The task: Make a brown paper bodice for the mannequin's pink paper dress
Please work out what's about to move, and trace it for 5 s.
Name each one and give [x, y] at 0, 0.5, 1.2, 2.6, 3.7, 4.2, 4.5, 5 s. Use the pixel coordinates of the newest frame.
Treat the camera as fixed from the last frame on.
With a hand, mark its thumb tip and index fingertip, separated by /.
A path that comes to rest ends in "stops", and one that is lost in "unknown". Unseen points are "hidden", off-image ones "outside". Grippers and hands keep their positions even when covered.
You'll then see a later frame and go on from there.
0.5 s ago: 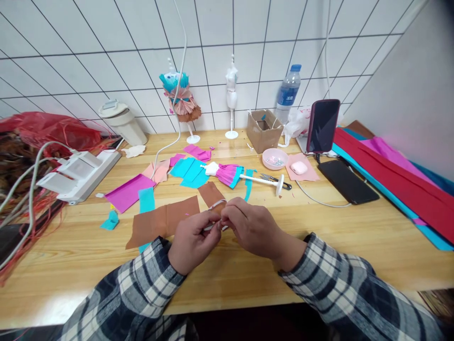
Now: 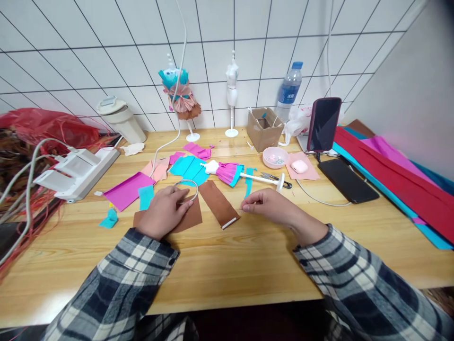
small brown paper piece: [218, 204] [218, 204] [218, 204] [218, 204] [218, 193] [216, 193] stops
left hand: [190, 198]/[190, 192] [230, 216]/[230, 219] [229, 212]/[224, 218] [224, 207]/[226, 208] [234, 219]/[234, 217] stops
right hand: [240, 208]/[240, 211] [230, 211]/[229, 215] [229, 212]/[227, 214] [244, 211]/[244, 215] [240, 214]/[241, 218] stops

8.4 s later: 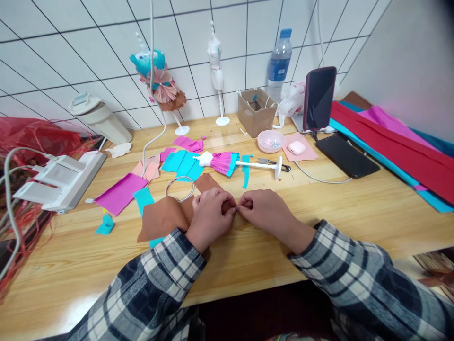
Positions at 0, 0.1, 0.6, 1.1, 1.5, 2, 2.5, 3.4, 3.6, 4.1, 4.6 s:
left hand: [234, 208]/[234, 207] [234, 209]/[235, 207] [233, 209]/[234, 205] [231, 208]/[234, 204] [231, 208]/[235, 203] [231, 208]/[235, 203] [234, 207]/[234, 203] [235, 207]/[231, 201] [234, 206]/[230, 201] [231, 201]/[228, 196] [203, 186]/[200, 177]
right hand: [243, 207]/[242, 211] [244, 209]/[240, 210] [248, 205]/[242, 204] [245, 203]/[244, 206] [242, 204]/[243, 209] [243, 204]/[244, 209] [242, 205]/[244, 209] [248, 201]/[247, 191] [245, 203]/[247, 192] [240, 204]/[236, 189] [227, 204]/[218, 197]

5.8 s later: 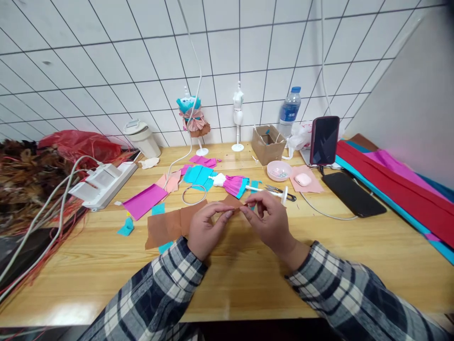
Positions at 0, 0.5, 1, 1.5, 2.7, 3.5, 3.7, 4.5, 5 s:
small brown paper piece: [233, 203] [234, 212] [242, 221] [244, 227] [236, 219] [236, 219] [237, 218] [240, 212] [238, 213]
left hand: [232, 213]/[234, 211] [232, 214]/[233, 199] [234, 216]/[234, 220] [236, 220]/[234, 222] [237, 217]/[236, 221] [234, 215]/[234, 221] [236, 216]/[238, 219] stops
right hand: [240, 208]/[244, 201] [244, 207]/[244, 211] [243, 208]/[243, 212] [239, 211]/[241, 217] [241, 215]/[239, 218] [240, 216]/[235, 215] stops

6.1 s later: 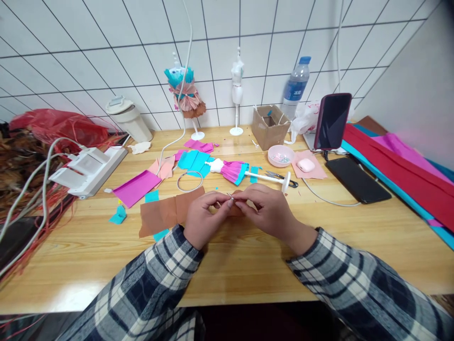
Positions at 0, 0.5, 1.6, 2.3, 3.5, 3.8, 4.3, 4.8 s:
small brown paper piece: [235, 207] [233, 207] [232, 215] [234, 212] [236, 209] [236, 211] [235, 217] [231, 219]
right hand: [239, 203]/[232, 201] [237, 210]/[229, 205] [237, 206]/[231, 206] [241, 201]/[236, 202] [242, 206]/[241, 209] [241, 203]/[243, 207] [239, 203]/[233, 200] [239, 206]/[231, 202]

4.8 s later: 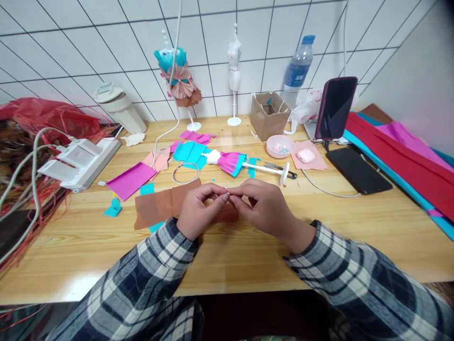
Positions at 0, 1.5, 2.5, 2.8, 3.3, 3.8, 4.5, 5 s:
small brown paper piece: [227, 211] [226, 210] [232, 208] [231, 207] [232, 206] [233, 206] [227, 205] [213, 209]
left hand: [229, 196]/[229, 197] [225, 195]/[226, 196] [230, 198]/[230, 200] [230, 197]/[231, 200] [232, 199]/[231, 202] [231, 198]/[229, 204] [216, 199]/[216, 203] [202, 196]/[205, 200]
right hand: [234, 197]/[227, 194] [235, 200]/[225, 195] [236, 197]/[234, 199] [236, 197]/[233, 197] [236, 197]/[234, 200] [236, 196]/[233, 198] [246, 172]/[250, 178] [270, 88]/[271, 94]

